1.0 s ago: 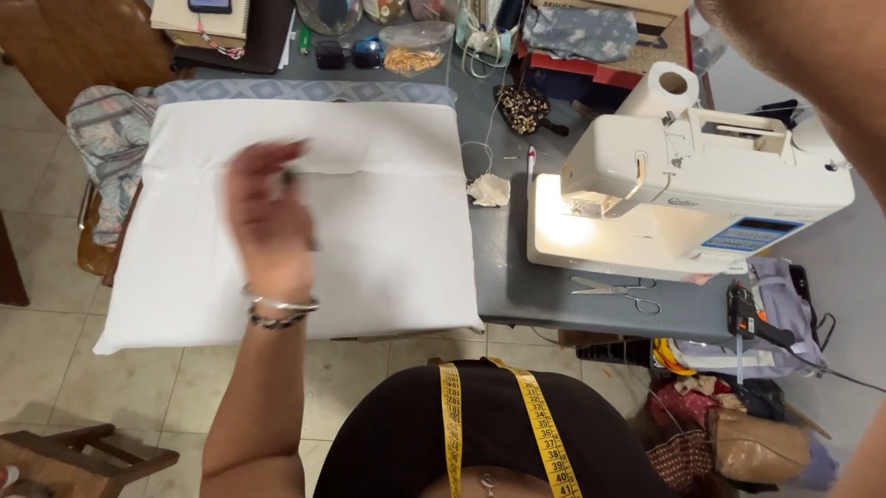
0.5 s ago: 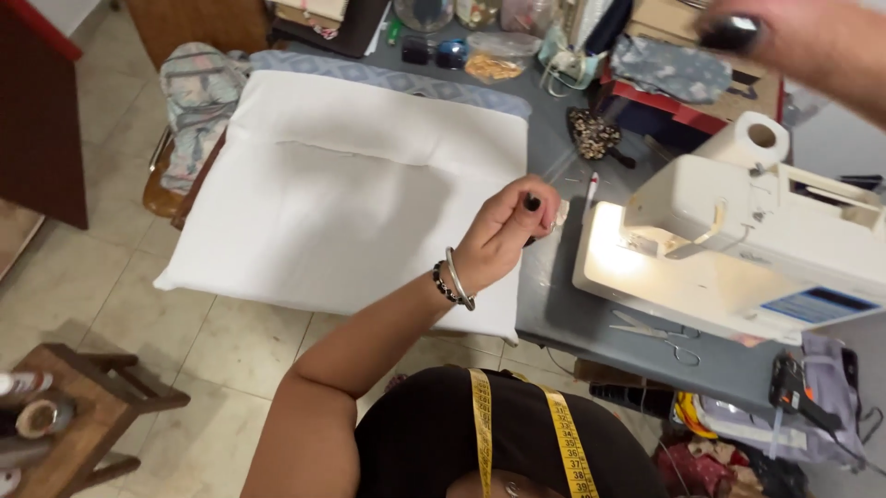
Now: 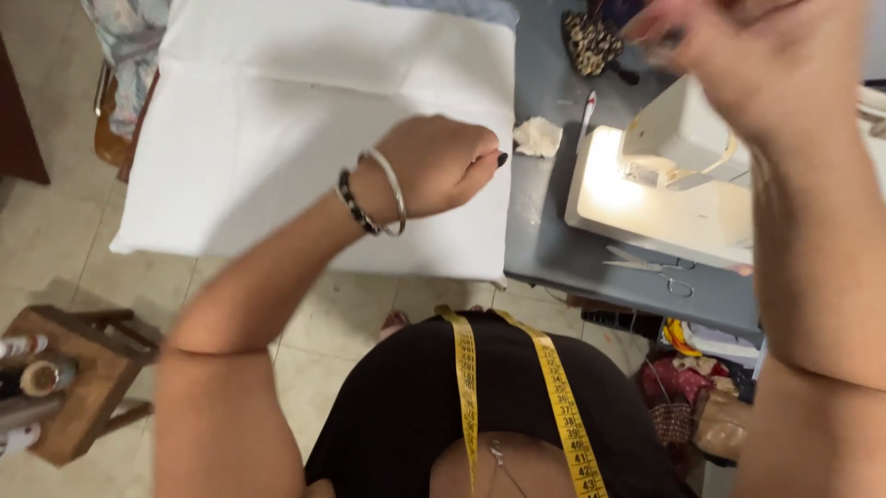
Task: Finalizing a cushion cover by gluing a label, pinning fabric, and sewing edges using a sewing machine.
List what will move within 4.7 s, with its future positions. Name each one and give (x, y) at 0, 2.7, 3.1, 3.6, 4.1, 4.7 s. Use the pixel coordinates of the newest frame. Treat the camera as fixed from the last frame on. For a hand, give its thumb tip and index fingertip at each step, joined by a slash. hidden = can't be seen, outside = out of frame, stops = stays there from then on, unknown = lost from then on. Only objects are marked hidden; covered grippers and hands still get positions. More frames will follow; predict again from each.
hand sewing needle: hidden (540, 190) (578, 237) (570, 234) (578, 238) (575, 244)
length of white thread: hidden (588, 206) (569, 246) (569, 260) (570, 256) (564, 254)
left hand: (491, 152)/(456, 178) (525, 192)/(530, 185) (566, 238)/(575, 236) (565, 250)/(566, 211) (557, 241)/(560, 233) (567, 247)/(571, 250)
right hand: (638, 4)/(647, 24) outside (556, 254)/(557, 245) (584, 243)/(585, 237) (579, 249)/(584, 248) (566, 257)/(563, 258)

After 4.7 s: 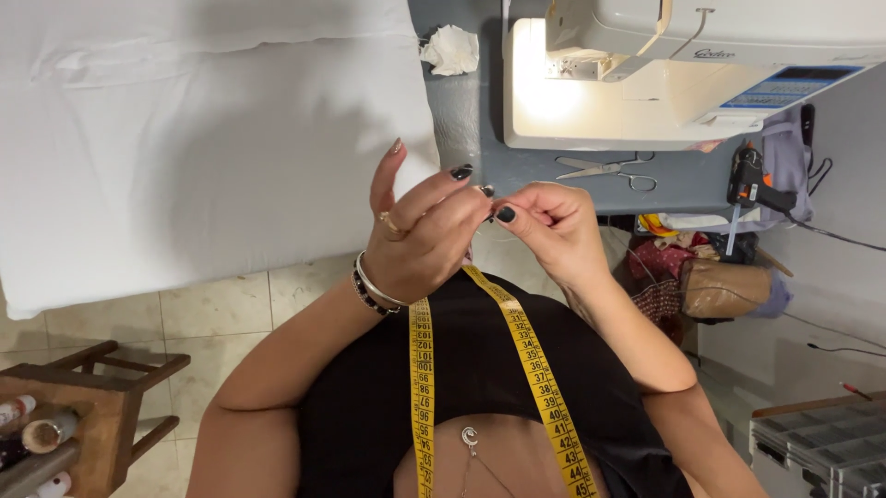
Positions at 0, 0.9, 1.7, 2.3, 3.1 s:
hand sewing needle: (496, 202) (469, 183) (462, 169) (359, 151) (229, 128)
length of white thread: (491, 210) (464, 187) (459, 174) (459, 177) hidden
left hand: (490, 204)/(495, 207) (451, 184)/(458, 186) (472, 181)/(466, 183) (262, 138)/(260, 141) outside
right hand: (497, 210)/(495, 211) (489, 194)/(479, 188) (474, 181)/(473, 170) (561, 192)/(562, 193) (334, 70)/outside

